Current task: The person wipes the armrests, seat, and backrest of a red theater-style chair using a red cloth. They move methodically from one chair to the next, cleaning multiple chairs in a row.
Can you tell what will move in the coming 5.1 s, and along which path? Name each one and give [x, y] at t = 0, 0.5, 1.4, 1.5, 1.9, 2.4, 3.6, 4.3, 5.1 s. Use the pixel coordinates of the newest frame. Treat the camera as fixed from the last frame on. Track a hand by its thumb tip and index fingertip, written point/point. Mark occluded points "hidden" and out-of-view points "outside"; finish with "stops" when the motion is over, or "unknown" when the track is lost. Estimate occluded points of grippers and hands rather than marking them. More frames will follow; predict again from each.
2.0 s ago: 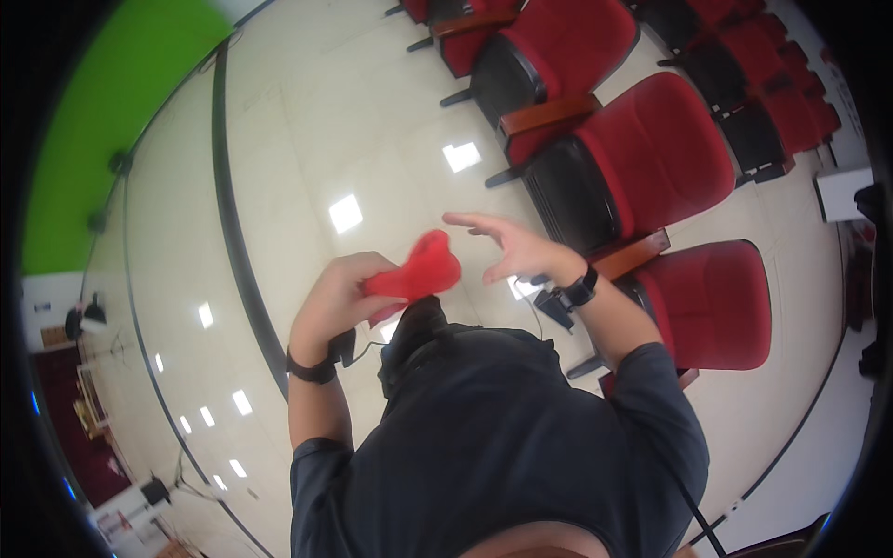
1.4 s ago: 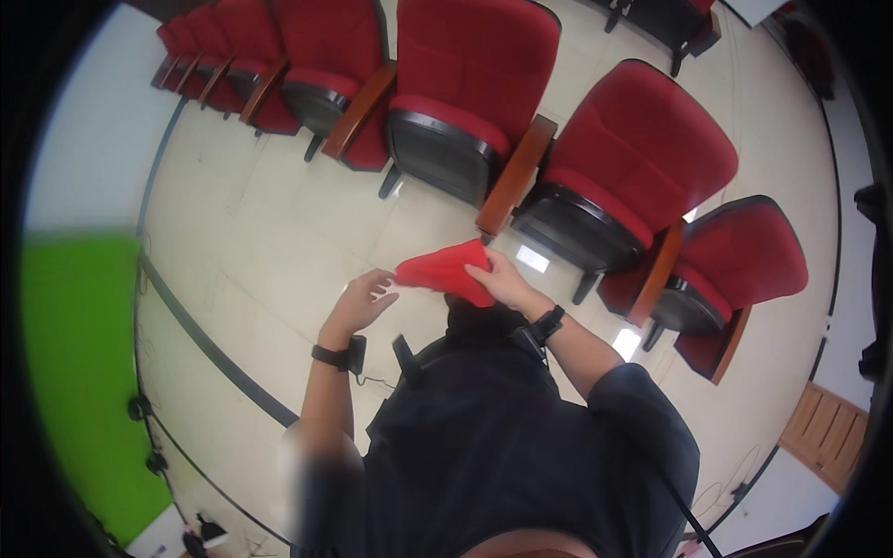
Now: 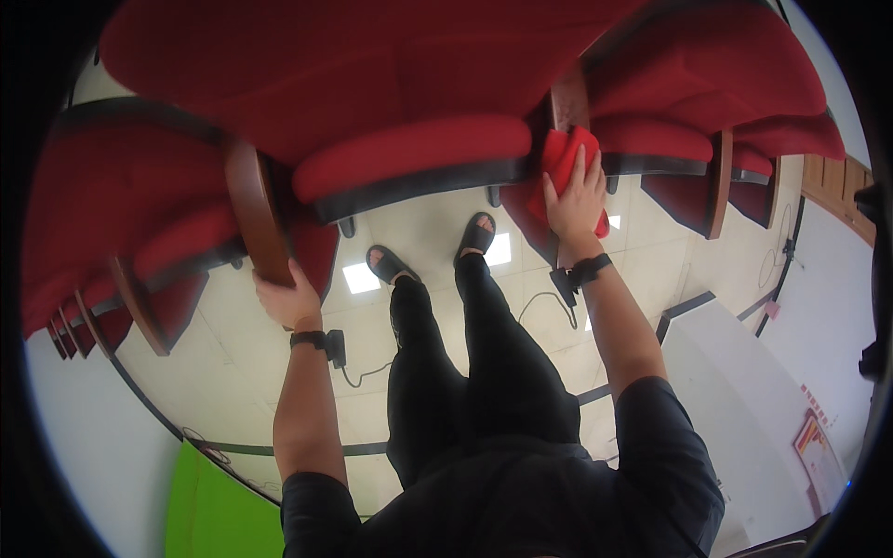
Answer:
red cleaning cloth: [571, 170] [567, 110] [568, 224] [569, 221] [566, 221] [566, 217] [433, 281] [529, 204] [532, 202]
left hand: [291, 260]/[252, 269] [288, 262]/[252, 270] [288, 258]/[251, 265] [287, 258]/[252, 267] [286, 256]/[249, 265] [282, 252]/[245, 260] [457, 323]/[444, 268] [545, 238]/[549, 205] [546, 230]/[550, 195]
right hand: [547, 176]/[582, 145] [547, 107]/[568, 74] [541, 242]/[572, 203] [542, 242]/[571, 204] [542, 238]/[571, 203] [543, 237]/[571, 201] [454, 299]/[460, 272] [583, 225]/[592, 196] [590, 222]/[597, 192]

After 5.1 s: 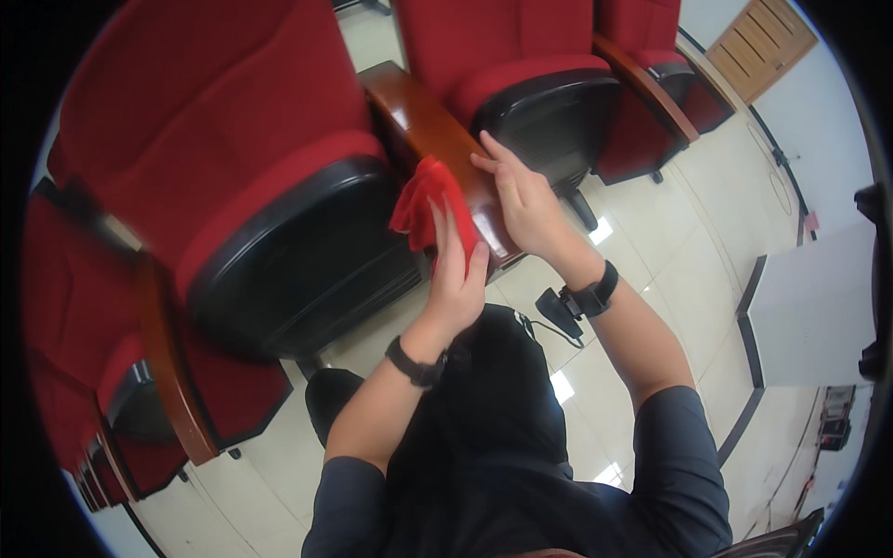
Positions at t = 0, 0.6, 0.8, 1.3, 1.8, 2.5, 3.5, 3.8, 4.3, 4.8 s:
red cleaning cloth: [431, 206] [436, 224] [442, 230] [432, 215] [430, 179] [425, 156] [425, 153] [458, 226] [460, 225] [443, 164]
left hand: [477, 235]/[447, 185] [448, 238]/[437, 218] [452, 245]/[440, 225] [484, 237]/[452, 193] [446, 217]/[415, 164] [444, 200]/[419, 150] [439, 197]/[419, 144] [489, 275]/[493, 216] [483, 274]/[497, 227] [447, 201]/[457, 155]
right hand: [499, 162]/[487, 133] [492, 170]/[485, 137] [496, 168]/[490, 138] [504, 163]/[493, 135] [508, 160]/[491, 142] [507, 160]/[495, 133] [509, 159]/[495, 132] [512, 158]/[494, 137] [510, 160]/[495, 133] [511, 164]/[511, 116]

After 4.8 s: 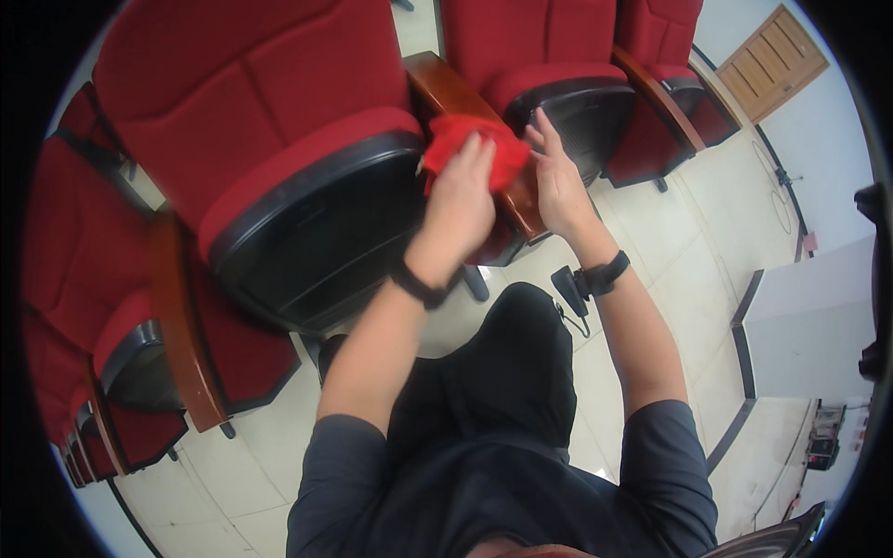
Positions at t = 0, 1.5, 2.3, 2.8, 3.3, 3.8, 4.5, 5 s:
red cleaning cloth: [474, 149] [480, 168] [476, 172] [448, 121] [437, 99] [481, 159] [453, 110] [515, 196]
left hand: [475, 184]/[488, 142] [509, 224]/[536, 194] [208, 351]/[168, 334] [216, 365]/[183, 343] [216, 362]/[183, 342] [220, 360]/[184, 340] [221, 357]/[184, 338] [217, 354]/[183, 338]
right hand: [541, 152]/[541, 112] [526, 168]/[514, 153] [496, 206]/[489, 146] [468, 145]/[452, 91] [452, 111]/[430, 76] [490, 180]/[490, 129] [458, 136]/[447, 83] [526, 238]/[523, 182]

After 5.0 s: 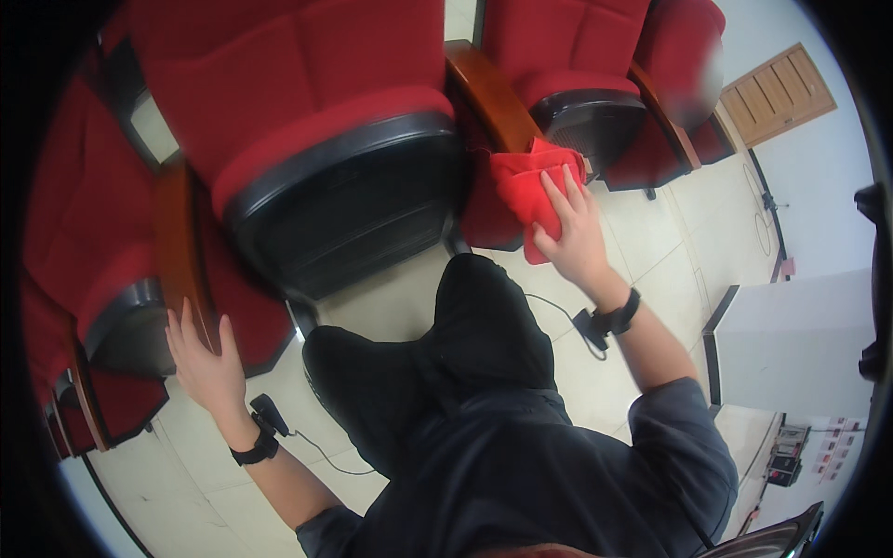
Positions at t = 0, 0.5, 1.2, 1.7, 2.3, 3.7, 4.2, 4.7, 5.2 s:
red cleaning cloth: [534, 188] [537, 215] [546, 308] [539, 316] [617, 293] [542, 275] [540, 270] [558, 273] [552, 263]
right hand: [539, 228]/[544, 176] [539, 250]/[557, 223] [588, 294]/[557, 264] [547, 298]/[540, 300] [651, 284]/[633, 271] [551, 241]/[553, 226] [547, 242]/[545, 228] [568, 243]/[568, 232] [615, 249]/[613, 244]

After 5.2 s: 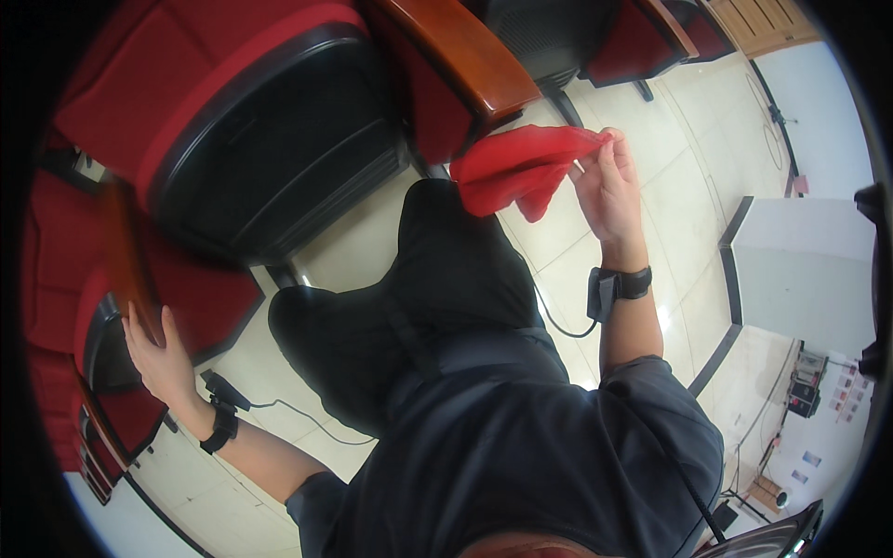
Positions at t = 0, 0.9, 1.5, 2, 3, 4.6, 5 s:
red cleaning cloth: [519, 166] [576, 236] [522, 256] [523, 264] [503, 179] [659, 73] outside
right hand: [598, 142]/[595, 136] [561, 216]/[581, 205] [545, 211]/[555, 222] [542, 234]/[529, 247] [537, 135]/[519, 118] [735, 18]/outside unknown

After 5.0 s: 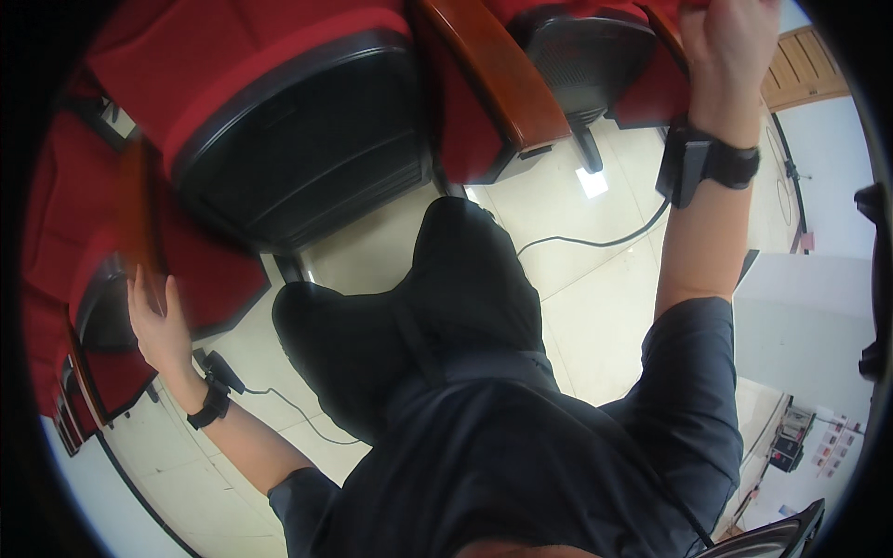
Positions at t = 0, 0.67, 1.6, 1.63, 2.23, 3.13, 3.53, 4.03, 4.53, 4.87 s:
red cleaning cloth: [687, 20] [508, 79] [572, 81] [571, 72] [542, 75] [444, 97] [480, 85] [450, 158] [468, 121] [431, 203]
left hand: [166, 276]/[136, 265] [168, 278]/[136, 268] [174, 279]/[138, 268] [174, 278]/[138, 268] [173, 280]/[136, 267] [334, 257]/[230, 170] [517, 139]/[493, 82] [456, 181]/[451, 142] [487, 149]/[475, 109] [435, 205]/[436, 194]

